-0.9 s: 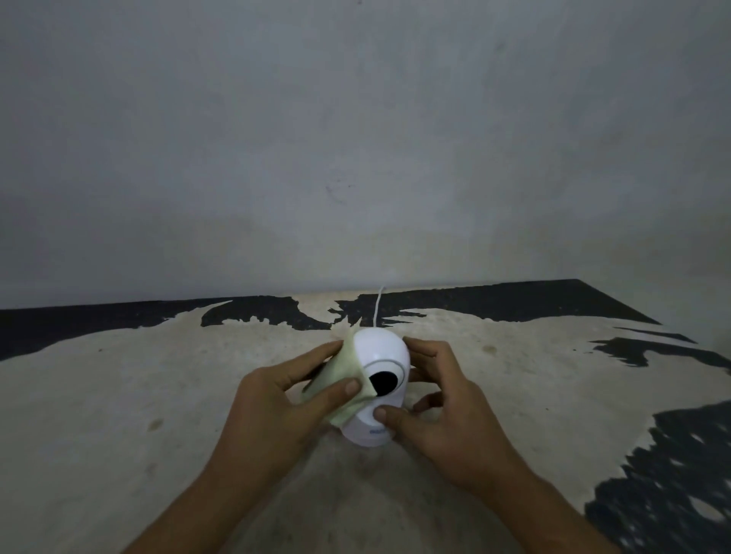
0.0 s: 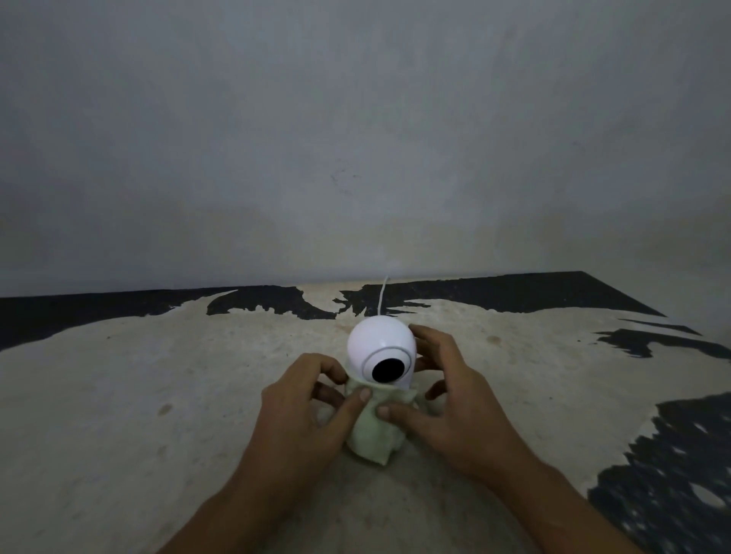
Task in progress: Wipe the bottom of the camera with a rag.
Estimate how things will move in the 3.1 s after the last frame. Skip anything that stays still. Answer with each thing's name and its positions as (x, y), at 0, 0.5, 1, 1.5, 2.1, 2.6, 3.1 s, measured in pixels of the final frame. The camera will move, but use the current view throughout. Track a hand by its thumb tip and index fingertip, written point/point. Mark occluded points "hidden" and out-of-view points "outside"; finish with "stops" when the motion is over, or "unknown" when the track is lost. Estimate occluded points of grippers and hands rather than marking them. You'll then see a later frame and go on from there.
light green rag: (377, 423) (388, 369) (397, 375) (391, 362) (407, 332) (404, 322) (464, 351)
left hand: (372, 394)/(351, 379) (360, 372)/(362, 336) (368, 389)/(362, 337) (367, 387)/(364, 337) (372, 391)/(364, 337) stops
right hand: (379, 408)/(404, 330) (411, 360)/(404, 336) (413, 362)/(406, 336) (416, 350)/(407, 341) (424, 345)/(406, 323) (419, 350)/(409, 313) (472, 332)/(459, 342)

